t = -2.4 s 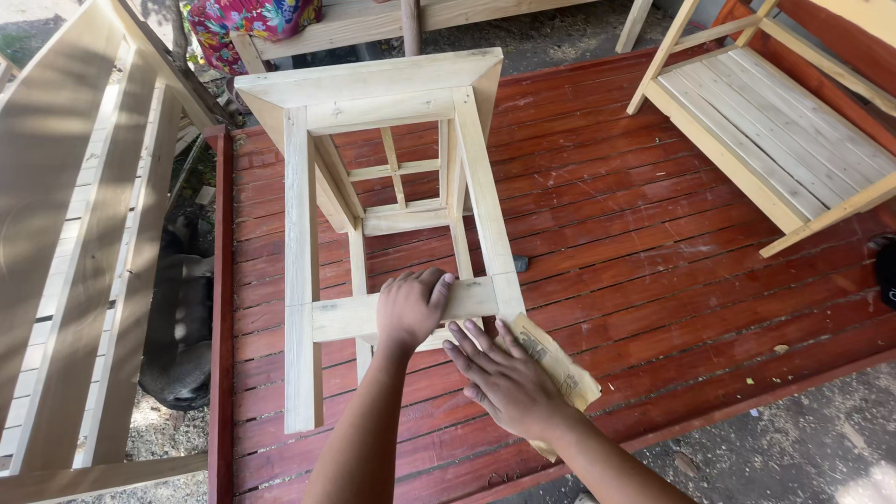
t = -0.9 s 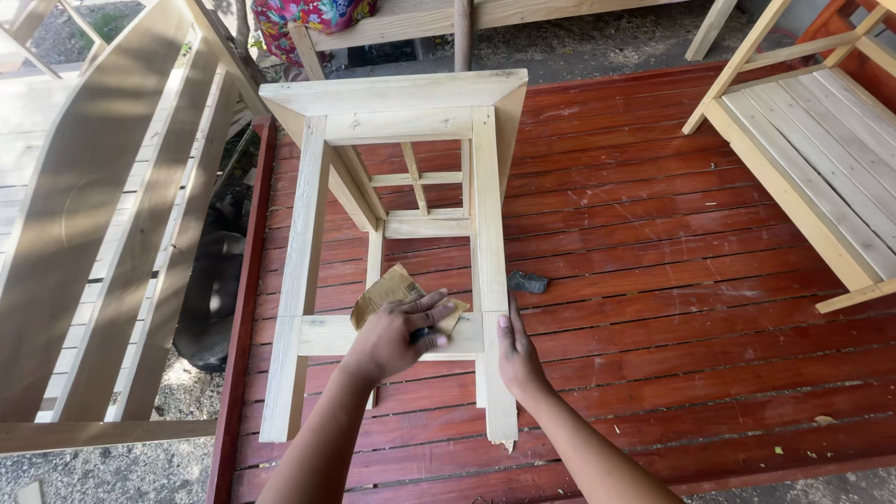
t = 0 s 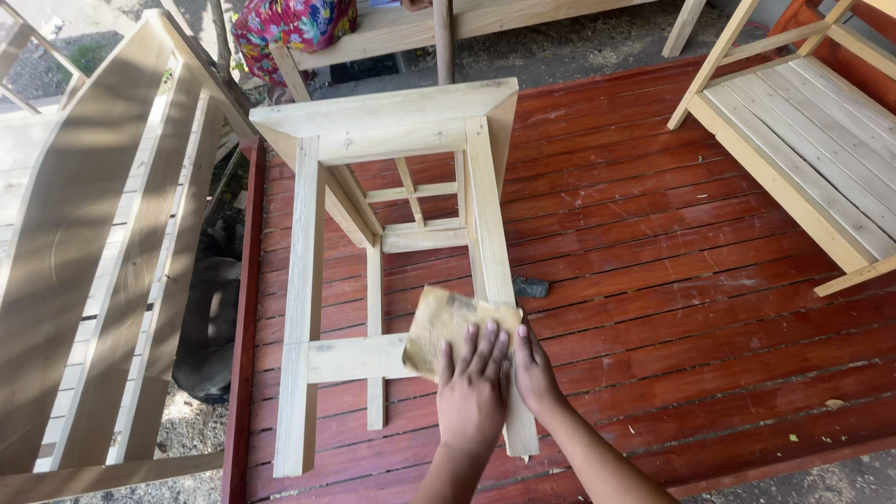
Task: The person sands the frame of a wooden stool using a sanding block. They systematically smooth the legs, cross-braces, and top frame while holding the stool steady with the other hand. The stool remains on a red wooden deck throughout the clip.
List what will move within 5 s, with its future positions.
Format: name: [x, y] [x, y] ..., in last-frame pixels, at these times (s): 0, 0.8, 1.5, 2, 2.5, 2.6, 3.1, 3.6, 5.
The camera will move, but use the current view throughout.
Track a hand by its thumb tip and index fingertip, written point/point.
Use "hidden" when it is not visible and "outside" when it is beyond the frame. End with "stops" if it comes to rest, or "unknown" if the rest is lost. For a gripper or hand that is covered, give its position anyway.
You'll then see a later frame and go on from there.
pale wooden stool: [392, 252] [420, 207] [374, 186] [378, 193] [383, 200] [381, 194] [379, 189] [376, 191] [385, 196]
sanding block with tan sandpaper: [456, 333] [507, 190] [463, 122] [457, 134] [463, 148] [467, 177] [458, 179] [459, 188] [472, 247]
left hand: [506, 349]/[503, 318] [527, 214]/[531, 203] [474, 132]/[475, 114] [460, 148]/[453, 135] [464, 155]/[459, 143] [466, 177]/[462, 165] [453, 170]/[465, 165] [458, 176]/[481, 175] [462, 212]/[477, 234]
right hand: [521, 324]/[509, 309] [505, 271]/[530, 228] [464, 215]/[486, 179] [481, 211]/[484, 179] [484, 216]/[490, 187] [481, 211]/[489, 179] [483, 205]/[486, 175] [484, 206]/[486, 174] [488, 202]/[495, 172]

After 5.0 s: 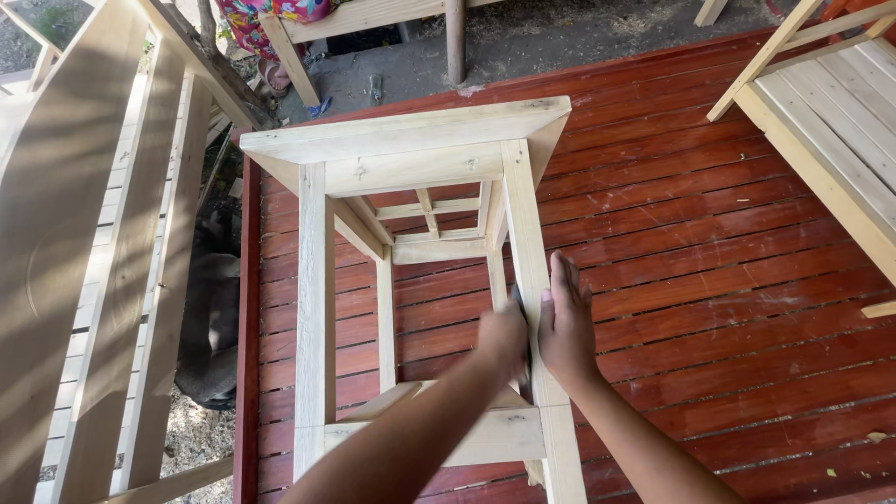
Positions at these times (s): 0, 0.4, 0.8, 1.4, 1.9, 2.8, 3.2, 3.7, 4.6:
pale wooden stool: [417, 280] [417, 283] [421, 295] [435, 306] [444, 302] [452, 299] [445, 294] [455, 309] [448, 314]
sanding block with tan sandpaper: [518, 329] [523, 344] [526, 349] [527, 323] [533, 314] [537, 276] [536, 289] [540, 278] [562, 258]
left hand: [508, 288]/[522, 309] [509, 305]/[521, 315] [518, 311]/[538, 333] [518, 286]/[538, 315] [527, 288]/[545, 311] [534, 281]/[546, 299] [542, 284]/[547, 303] [544, 281]/[536, 272] [576, 281]/[550, 256]
right hand: [547, 293]/[556, 255] [546, 294]/[555, 254] [550, 301]/[549, 261] [556, 308]/[560, 268] [560, 310]/[562, 271] [562, 310]/[564, 272] [562, 303]/[566, 264] [558, 316]/[571, 268] [570, 339]/[560, 314]

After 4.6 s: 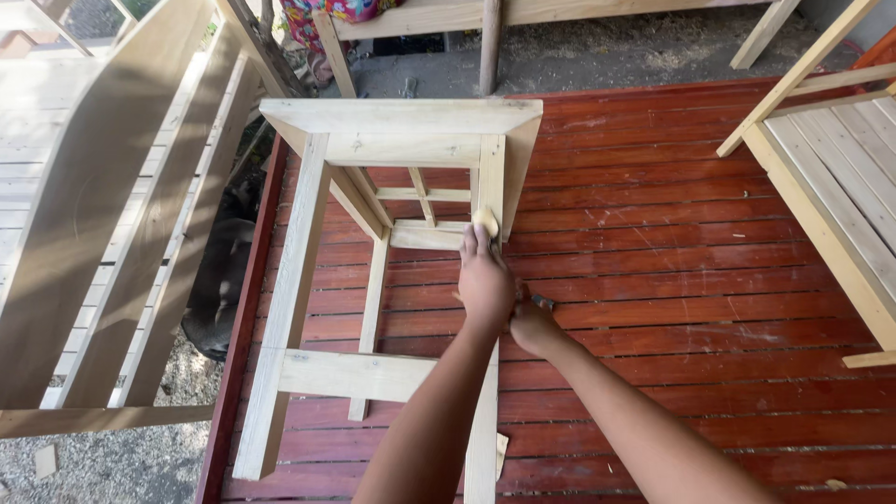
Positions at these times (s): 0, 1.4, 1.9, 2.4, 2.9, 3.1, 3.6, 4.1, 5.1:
pale wooden stool: [392, 269] [368, 227] [362, 227] [359, 234] [357, 223] [362, 219] stops
sanding block with tan sandpaper: [487, 228] [468, 222] [462, 203] [202, 85] [397, 143] [320, 133] [403, 146] [425, 145] [458, 143]
left hand: [495, 248]/[479, 226] [464, 237]/[468, 201] [465, 215]/[461, 188] [211, 107]/[193, 84] [437, 151]/[449, 128] [338, 138]/[340, 125] [415, 179]/[436, 139] [418, 162]/[445, 140] [467, 163]/[489, 125]
right hand: [495, 307]/[493, 286] [468, 291]/[486, 255] [464, 288]/[478, 254] [453, 260]/[481, 234] [437, 222]/[472, 164] [443, 218]/[476, 162] [442, 219]/[475, 157] [445, 221]/[478, 161] [446, 226]/[480, 170]

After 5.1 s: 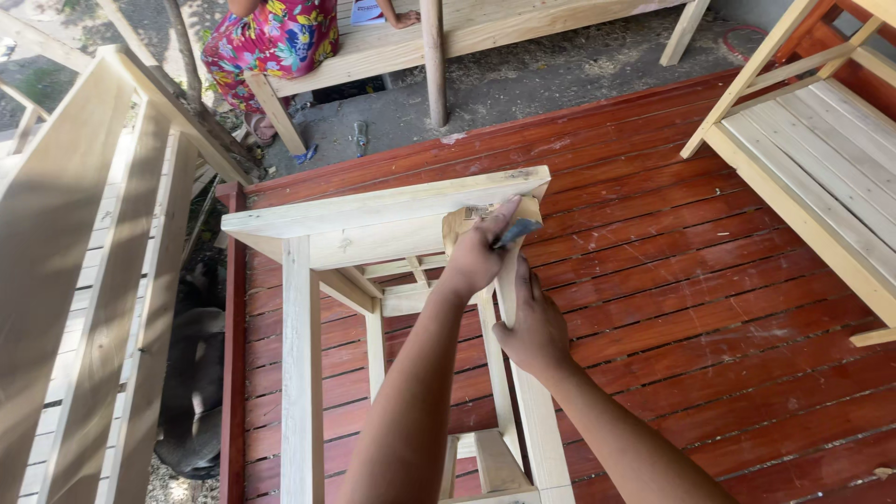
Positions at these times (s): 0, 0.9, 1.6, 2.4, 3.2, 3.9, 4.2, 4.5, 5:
pale wooden stool: [403, 339] [404, 329] [405, 327] [399, 342] [405, 356] stops
sanding block with tan sandpaper: [493, 227] [467, 236] [358, 254] [484, 262] [500, 298] [492, 265] [495, 257] [497, 314] [489, 300]
left hand: [508, 248]/[527, 202] [489, 242]/[489, 213] [390, 265]/[397, 244] [510, 276]/[514, 253] [521, 312]/[529, 282] [512, 274]/[517, 234] [524, 266]/[522, 235] [527, 316]/[531, 278] [519, 302]/[522, 268]
right hand: [498, 324]/[527, 255] [502, 325]/[528, 253] [500, 319]/[527, 251] [505, 367]/[536, 304] [521, 415]/[555, 345] [524, 414]/[539, 351] [525, 415]/[539, 347] [520, 417]/[535, 352] [523, 415]/[538, 345]

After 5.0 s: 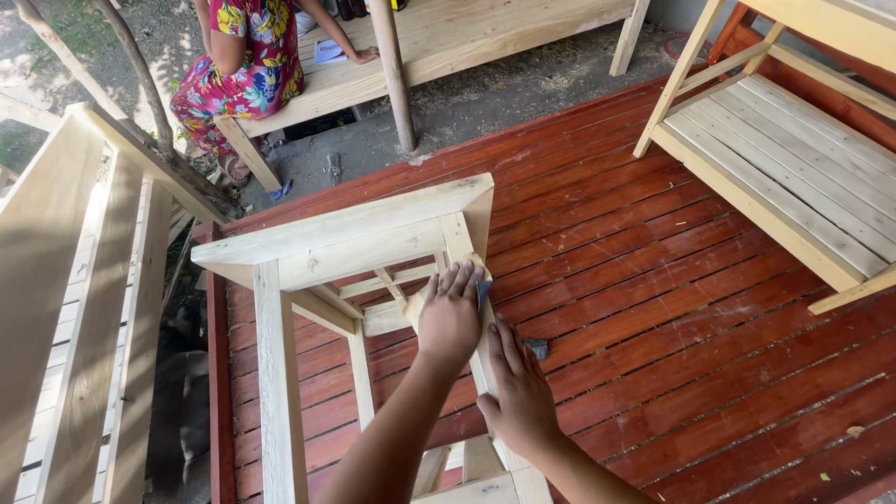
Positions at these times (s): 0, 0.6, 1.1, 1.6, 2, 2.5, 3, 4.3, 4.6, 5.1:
pale wooden stool: [371, 347] [360, 361] [357, 378] [385, 378] [378, 377] [369, 372] [366, 372] [410, 456] [413, 465] [421, 465]
sanding block with tan sandpaper: [451, 291] [458, 318] [475, 390] [504, 399] [477, 350] [470, 306] [461, 262] outside [506, 457] [521, 482]
left hand: [478, 289]/[478, 259] [475, 331]/[482, 293] [486, 398]/[494, 356] [510, 422]/[512, 379] [482, 364]/[487, 320] [474, 317]/[476, 287] [462, 277]/[467, 245] outside/[555, 497] [534, 468]/[534, 420] outside/[560, 445]
right hand: [488, 390]/[494, 323] [487, 424]/[515, 367] [491, 454]/[514, 377] [511, 442]/[538, 379] [503, 450]/[529, 381] [498, 448]/[524, 380] [495, 449]/[522, 382] outside outside outside

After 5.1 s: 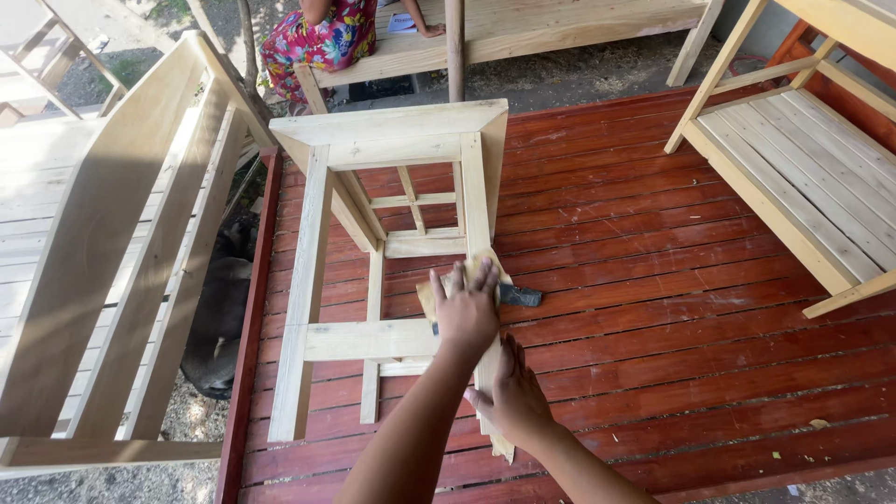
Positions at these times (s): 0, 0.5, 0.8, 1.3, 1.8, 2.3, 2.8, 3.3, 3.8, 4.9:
pale wooden stool: [395, 252] [396, 252] [397, 251] [399, 255] [391, 268] [391, 268] [377, 262] [368, 261] [384, 258] [364, 232]
sanding block with tan sandpaper: [463, 287] [464, 306] [459, 317] [482, 374] [484, 441] [488, 402] [312, 353] [273, 355] [309, 349] [274, 255]
left hand: [485, 305]/[497, 269] [495, 317]/[499, 282] [487, 327]/[492, 299] [504, 396]/[507, 361] [524, 435]/[515, 406] [515, 413]/[521, 385] [339, 341]/[335, 314] [305, 345]/[307, 311] [335, 332]/[331, 303] [290, 251]/[302, 225]
right hand: [469, 390]/[508, 334] [473, 397]/[510, 346] [474, 409]/[510, 341] [497, 441]/[514, 350] [522, 462]/[543, 376] [532, 396]/[543, 351] [468, 338]/[488, 308] [457, 332]/[474, 306] [469, 300]/[465, 309] [392, 307]/[414, 288]

